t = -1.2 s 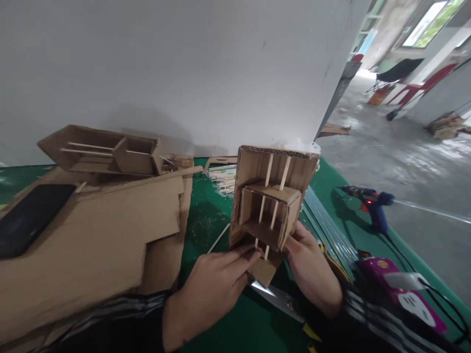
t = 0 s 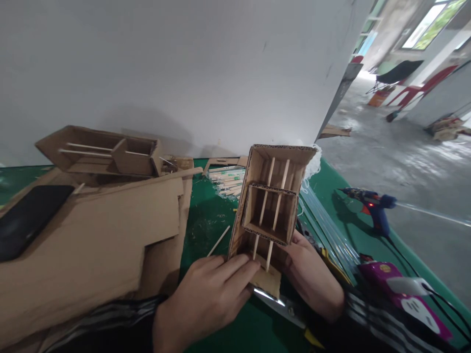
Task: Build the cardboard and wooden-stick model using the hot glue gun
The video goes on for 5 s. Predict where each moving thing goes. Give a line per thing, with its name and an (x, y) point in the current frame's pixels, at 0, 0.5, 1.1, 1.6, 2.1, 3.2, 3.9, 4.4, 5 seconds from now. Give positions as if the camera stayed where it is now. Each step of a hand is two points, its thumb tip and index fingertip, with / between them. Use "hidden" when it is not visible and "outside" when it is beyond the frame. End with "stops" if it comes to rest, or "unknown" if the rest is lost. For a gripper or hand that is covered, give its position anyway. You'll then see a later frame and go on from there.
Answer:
cardboard and wooden-stick model: (270, 214) (270, 229) (270, 229) (282, 217) (274, 212) (252, 214) (250, 218) (236, 217) (234, 259)
left hand: (249, 277)/(258, 268) (249, 300)/(259, 282) (251, 303)/(261, 284) (230, 257)/(222, 243) (228, 250)/(220, 248) (241, 257)/(248, 260) (247, 262)/(249, 263) (237, 273)/(250, 277) (262, 269)/(267, 273)
right hand: (271, 230)/(260, 223) (265, 247)/(259, 226) (262, 249)/(255, 226) (275, 230)/(268, 218) (276, 234)/(273, 221) (272, 231)/(264, 210) (269, 235)/(263, 214) (270, 246)/(260, 220) (285, 224)/(257, 229)

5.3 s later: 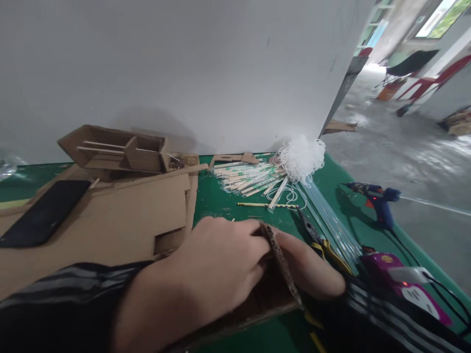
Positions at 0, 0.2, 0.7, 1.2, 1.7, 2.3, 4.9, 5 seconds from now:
cardboard and wooden-stick model: (269, 289) (260, 277) (256, 270) (257, 268) (259, 269) (257, 272) stops
left hand: (261, 256)/(259, 264) (255, 253)/(254, 259) (255, 252)/(249, 260) (254, 251)/(249, 261) (253, 251)/(249, 260) (253, 253)/(250, 265) (253, 255)/(244, 264) (253, 255)/(244, 264)
right hand: (266, 229)/(251, 235) (270, 228)/(258, 216) (262, 232)/(251, 223) (262, 230)/(251, 224) (262, 231)/(251, 223) (278, 264)/(273, 228) unknown

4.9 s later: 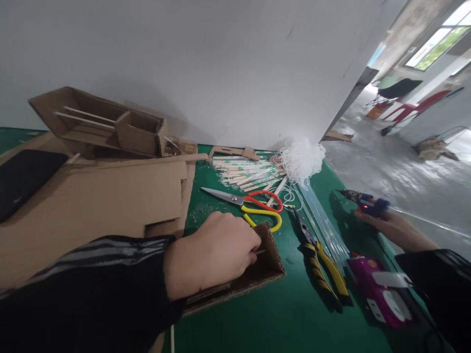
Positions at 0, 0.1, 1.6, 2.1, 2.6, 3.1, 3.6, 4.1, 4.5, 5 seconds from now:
cardboard and wooden-stick model: (254, 270) (253, 270) (220, 283) (203, 267) (204, 229) (263, 239) (265, 251) (256, 239) (254, 233) (260, 239)
blue hot glue gun: hidden (369, 205) (315, 236) (307, 236) (355, 244) (372, 274) (382, 291) (328, 272) (314, 255) (332, 239)
left hand: (254, 253)/(243, 262) (253, 253)/(243, 262) (245, 258)/(243, 254) (150, 310)/(148, 243) (163, 252)/(179, 150) (220, 183)/(276, 167) (249, 213)/(264, 157) (244, 213)/(237, 158) (248, 216)/(230, 160) (251, 230)/(234, 167)

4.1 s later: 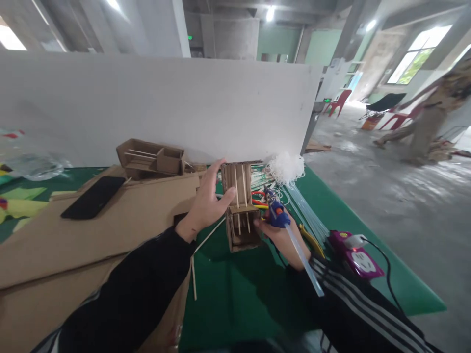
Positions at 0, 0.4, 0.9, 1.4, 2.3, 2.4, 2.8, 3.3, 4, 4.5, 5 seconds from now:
blue hot glue gun: (278, 213) (272, 210) (275, 194) (281, 186) (300, 252) (301, 258) (272, 268) (263, 265) (261, 268) (306, 249) (284, 254)
left hand: (232, 190)/(225, 160) (235, 192)/(222, 162) (236, 197)/(223, 164) (242, 207)/(225, 172) (235, 206)/(220, 175) (235, 205)/(220, 175) (235, 205)/(222, 175) (234, 205)/(223, 174) (234, 205)/(225, 174) (236, 206)/(225, 174) (239, 214)/(224, 179)
right hand: (256, 219)/(266, 217) (254, 217)/(258, 212) (253, 199)/(264, 202) (256, 189)/(268, 188) (281, 261)/(288, 258) (277, 266)/(278, 265) (257, 282)/(237, 267) (252, 284)/(231, 262) (251, 287)/(229, 257) (291, 261)/(276, 266) (272, 265)/(278, 267)

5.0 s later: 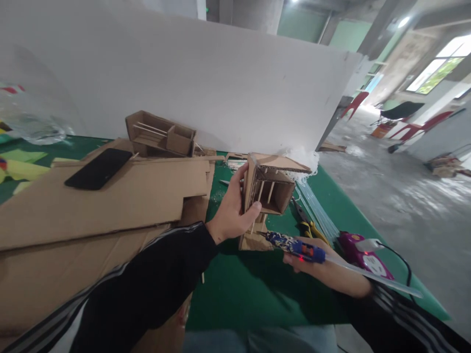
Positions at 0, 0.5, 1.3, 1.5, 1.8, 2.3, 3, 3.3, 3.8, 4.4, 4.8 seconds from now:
cardboard and wooden-stick model: (266, 196) (273, 192) (262, 199) (262, 199) (260, 196) (255, 194) (254, 194) (252, 193) (248, 192) (245, 189) (244, 189)
blue hot glue gun: (298, 249) (287, 257) (284, 264) (284, 264) (284, 262) (286, 260) (293, 257) (292, 257) (283, 258) (275, 251) (275, 250)
left hand: (259, 203)/(247, 164) (262, 210)/(251, 169) (238, 233)/(222, 197) (237, 252)/(229, 252) (250, 278)/(254, 256) (255, 271)/(255, 243) (250, 244)/(254, 224) (248, 242)/(252, 228) stops
right hand: (286, 258)/(289, 261) (284, 256)/(284, 252) (281, 263)/(284, 256) (281, 263)/(284, 255) (281, 265)/(285, 254) (283, 260)/(286, 252) (291, 256)/(286, 247) (288, 257)/(287, 251) (282, 260)/(284, 252) (280, 251)/(280, 244) (276, 246)/(281, 241)

